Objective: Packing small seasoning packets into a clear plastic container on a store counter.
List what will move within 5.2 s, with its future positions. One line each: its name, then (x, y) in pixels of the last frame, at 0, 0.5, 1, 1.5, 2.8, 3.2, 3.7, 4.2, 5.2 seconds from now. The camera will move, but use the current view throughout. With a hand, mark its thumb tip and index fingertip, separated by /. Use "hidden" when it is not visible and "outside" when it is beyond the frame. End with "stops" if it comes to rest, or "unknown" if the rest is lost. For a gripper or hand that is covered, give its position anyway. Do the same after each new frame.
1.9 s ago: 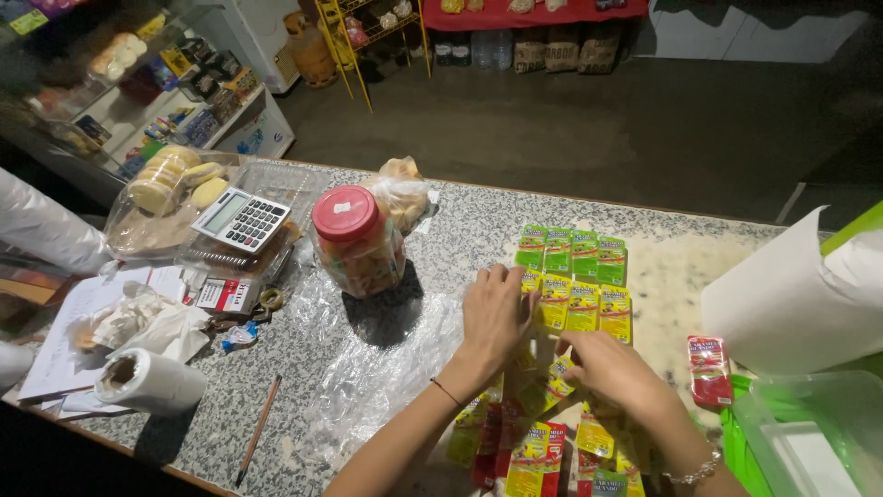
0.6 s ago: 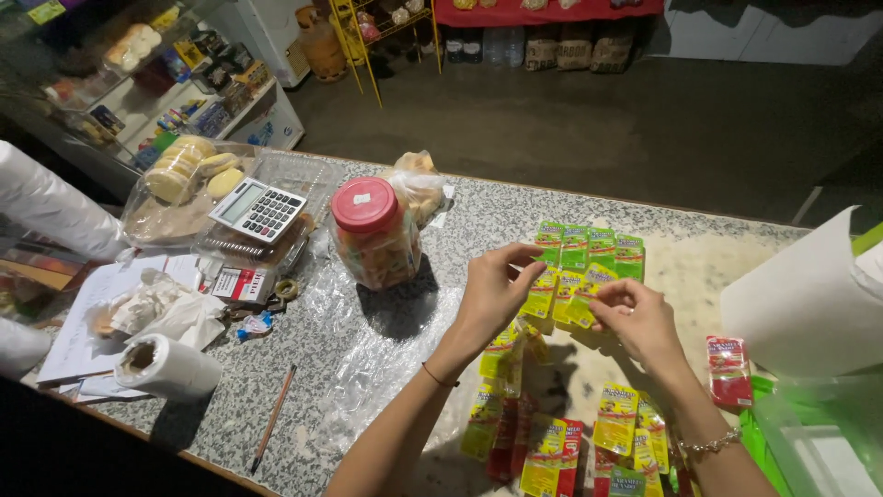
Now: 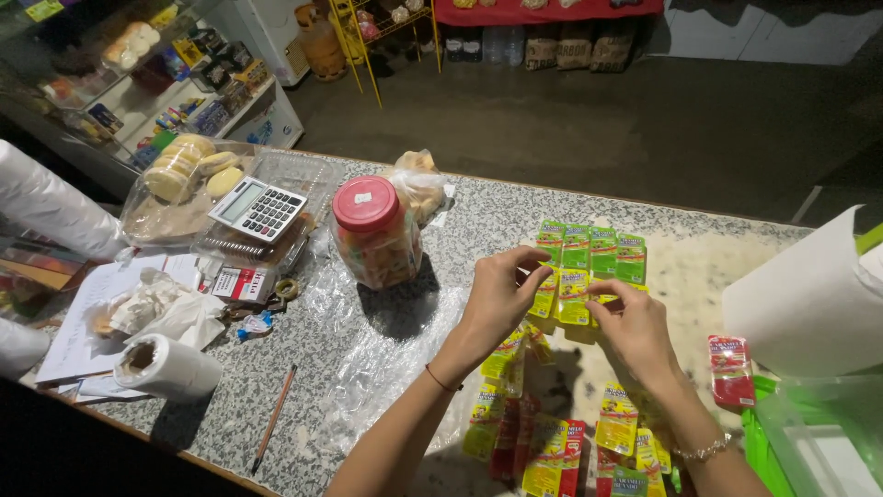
yellow seasoning packet: (533, 342) (529, 339) (539, 344) (641, 298) (635, 283) (615, 308) (604, 310) (610, 313) (610, 313)
yellow seasoning packet: (502, 355) (502, 355) (502, 355) (502, 355) (502, 355) (502, 355) (502, 355) (502, 366) (622, 302)
left hand: (550, 268)/(551, 256) (558, 272)/(561, 263) (568, 281)/(570, 270) (585, 288)/(590, 284) (594, 300)/(600, 271) (561, 264)/(568, 244) (560, 265)/(570, 245) (564, 266)/(573, 255) (592, 299)/(585, 265)
right hand: (586, 308)/(581, 291) (538, 353)/(547, 355) (545, 347)/(565, 364) (670, 295)/(669, 285) (643, 284)/(657, 264) (628, 308)/(629, 293) (609, 304)/(613, 295) (536, 389)/(504, 359) (625, 303)/(624, 271)

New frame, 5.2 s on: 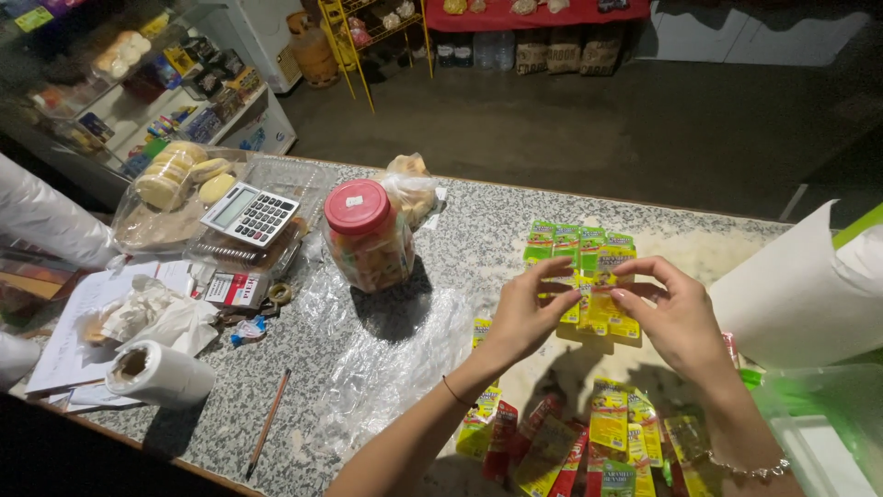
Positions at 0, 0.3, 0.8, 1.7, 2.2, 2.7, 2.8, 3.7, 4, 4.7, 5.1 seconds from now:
yellow seasoning packet: (599, 290) (610, 281) (656, 273) (625, 306) stops
yellow seasoning packet: (481, 334) (481, 334) (481, 334) (522, 356) (539, 365) (566, 361) (567, 361) (587, 307) (587, 298) (672, 290) (654, 313)
left hand: (581, 295)/(574, 262) (585, 295)/(592, 277) (574, 290)/(580, 272) (489, 333)/(487, 330) (536, 366)/(551, 341) (565, 371)/(576, 344) (566, 370)/(576, 344) (582, 302)/(584, 286) (573, 288)/(574, 265) (615, 382)/(596, 378) (621, 401)/(600, 371)
right hand: (614, 298)/(612, 267) (615, 295)/(620, 271) (645, 288)/(653, 275) (618, 313)/(630, 297) (628, 304)/(624, 302) (616, 316)/(625, 313) (618, 312)/(625, 310) (640, 276)/(632, 277) (599, 298)/(603, 290) (669, 288)/(684, 286) (660, 313)/(665, 313)

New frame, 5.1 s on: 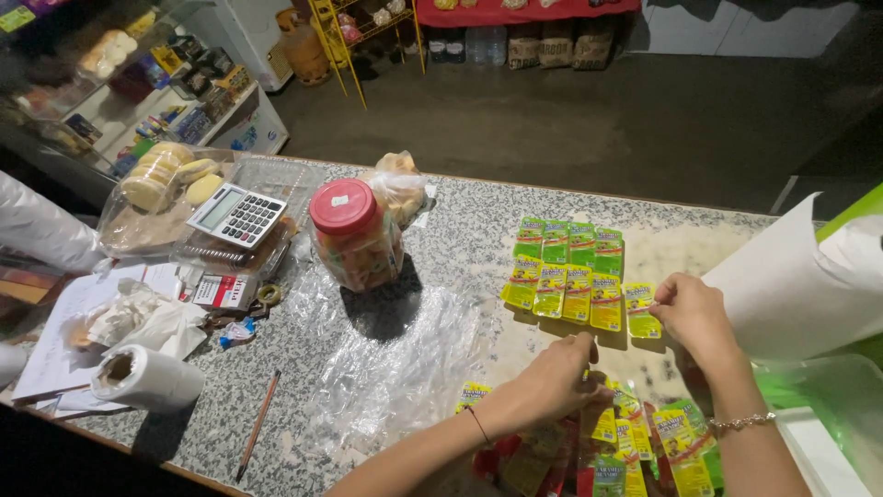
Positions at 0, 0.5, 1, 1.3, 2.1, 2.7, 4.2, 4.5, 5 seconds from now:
yellow seasoning packet: (602, 414) (601, 411) (605, 406) (610, 370) (618, 272) (645, 305) (627, 314) stops
yellow seasoning packet: (626, 406) (626, 406) (626, 406) (626, 406) (626, 406) (626, 406) (617, 400) (624, 384) (599, 314)
left hand: (610, 397)/(590, 367) (608, 405)/(596, 366) (604, 386)/(594, 338) (586, 337)/(574, 293) (560, 281)/(565, 269) (562, 286)/(567, 275) (567, 289)/(572, 279) (580, 306)/(586, 294) (599, 322)/(599, 301)
right hand: (649, 309)/(654, 308) (636, 310)/(643, 310) (650, 286)/(659, 289) (631, 285)/(630, 287) (630, 285)/(634, 269) (651, 302)/(659, 288) (625, 395)/(626, 390) (616, 363)/(621, 363) (624, 293)/(617, 290)

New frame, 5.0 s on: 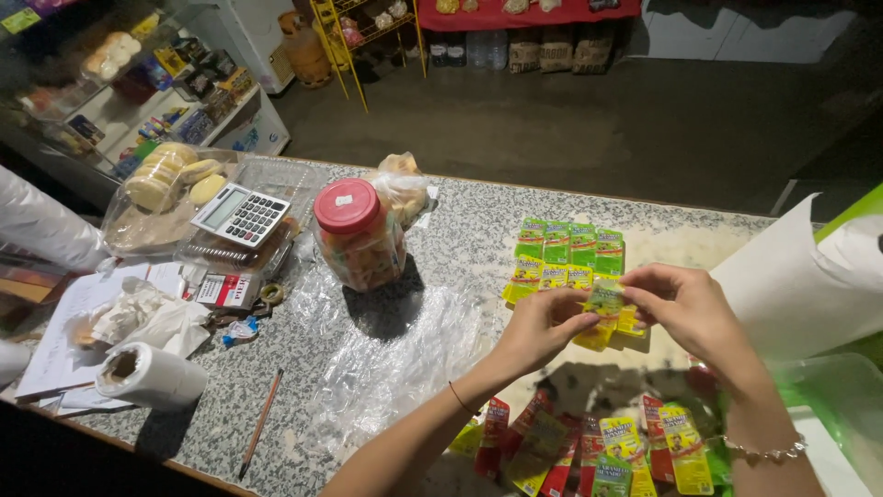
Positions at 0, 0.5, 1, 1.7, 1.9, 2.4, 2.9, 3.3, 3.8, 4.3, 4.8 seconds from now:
yellow seasoning packet: (599, 313) (527, 273) (530, 282) (532, 283) (531, 284) (527, 277) (523, 270) stops
yellow seasoning packet: (684, 447) (684, 447) (684, 447) (683, 451) (679, 454) (657, 375) (597, 307) (588, 296) (553, 291) (553, 284) (548, 280)
left hand: (599, 321)/(599, 301) (522, 277)/(522, 255) (521, 283)/(520, 264) (530, 280)/(536, 260) (528, 277)/(533, 258) (558, 298)/(565, 284) (589, 323)/(590, 314) (554, 298)/(562, 272) (519, 310)/(535, 292) (516, 300)/(528, 288) (511, 296)/(523, 282)
right hand: (623, 293)/(616, 289) (624, 290)/(620, 274) (605, 338)/(607, 324) (679, 426)/(666, 408) (684, 433)/(675, 422) (647, 350)/(660, 359) (610, 287)/(617, 271) (604, 271)/(627, 268) (566, 289)/(568, 270) (569, 296)/(558, 286) (551, 343)/(548, 323)

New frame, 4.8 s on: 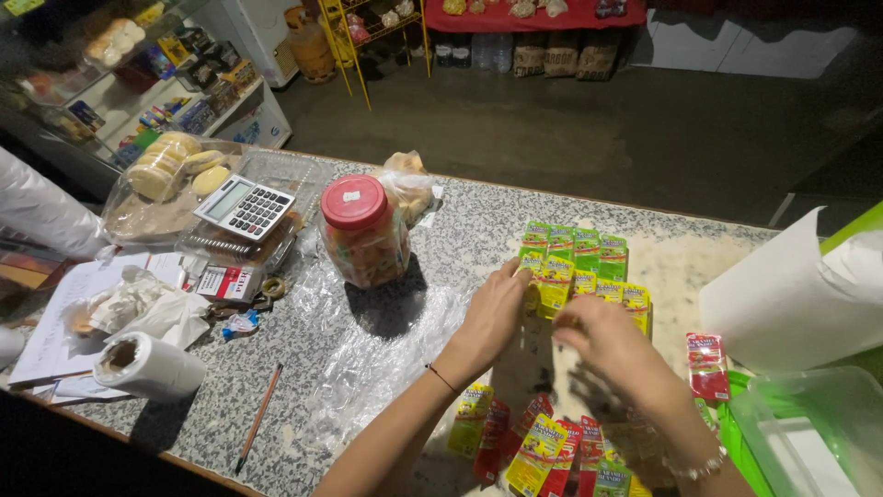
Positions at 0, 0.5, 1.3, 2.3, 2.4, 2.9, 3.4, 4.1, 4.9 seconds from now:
yellow seasoning packet: (537, 454) (528, 466) (603, 350) (615, 283) (606, 287) (583, 295) stops
yellow seasoning packet: (469, 418) (469, 418) (469, 418) (469, 418) (469, 418) (469, 418) (469, 418) (484, 404) (593, 294)
left hand: (515, 299)/(527, 285) (498, 299)/(526, 272) (588, 324)/(587, 312) (551, 302)/(557, 289) (545, 309)/(558, 295) (525, 321)/(554, 302) (511, 299)/(532, 262) (531, 294)/(541, 275) (584, 315)/(585, 303)
right hand: (554, 347)/(552, 327) (539, 473)/(540, 402) (606, 321)/(603, 314) (609, 285)/(652, 245) (601, 294)/(631, 256) (583, 302)/(604, 262) (524, 383)/(521, 379) (513, 392)/(512, 382) (605, 280)/(622, 245)

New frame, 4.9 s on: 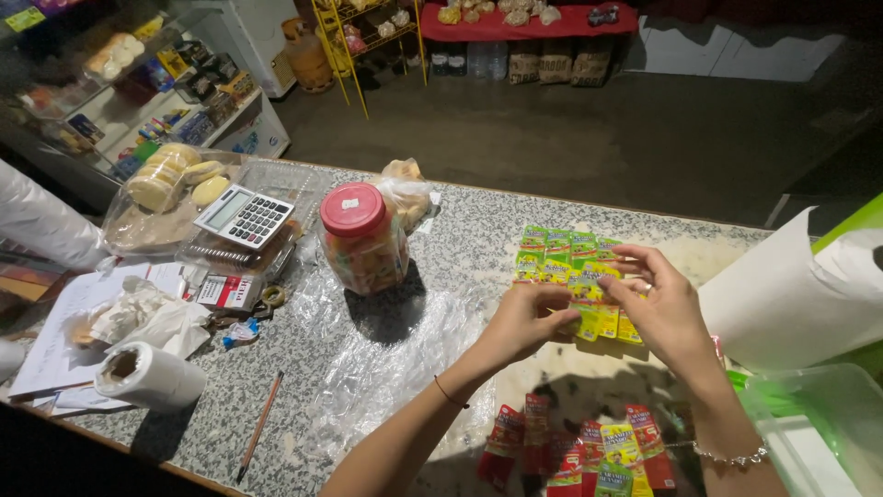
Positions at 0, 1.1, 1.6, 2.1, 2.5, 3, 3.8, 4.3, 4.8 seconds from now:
yellow seasoning packet: (621, 446) (621, 446) (621, 446) (621, 446) (620, 445) (633, 408) (642, 309) (632, 309) (630, 308)
left hand: (581, 316)/(582, 305) (581, 360)/(595, 318) (578, 358)/(585, 312) (532, 300)/(544, 271) (532, 296)/(546, 265) (560, 345)/(586, 322) (593, 389)/(625, 359) (622, 398)/(626, 356) (616, 392)/(622, 350)
right hand: (601, 281)/(617, 246) (605, 302)/(619, 279) (608, 300)/(619, 289) (602, 399)/(602, 379) (616, 458)/(621, 424) (632, 380)/(643, 382) (645, 282)/(648, 276) (645, 285)/(652, 276) (638, 296)/(647, 284)

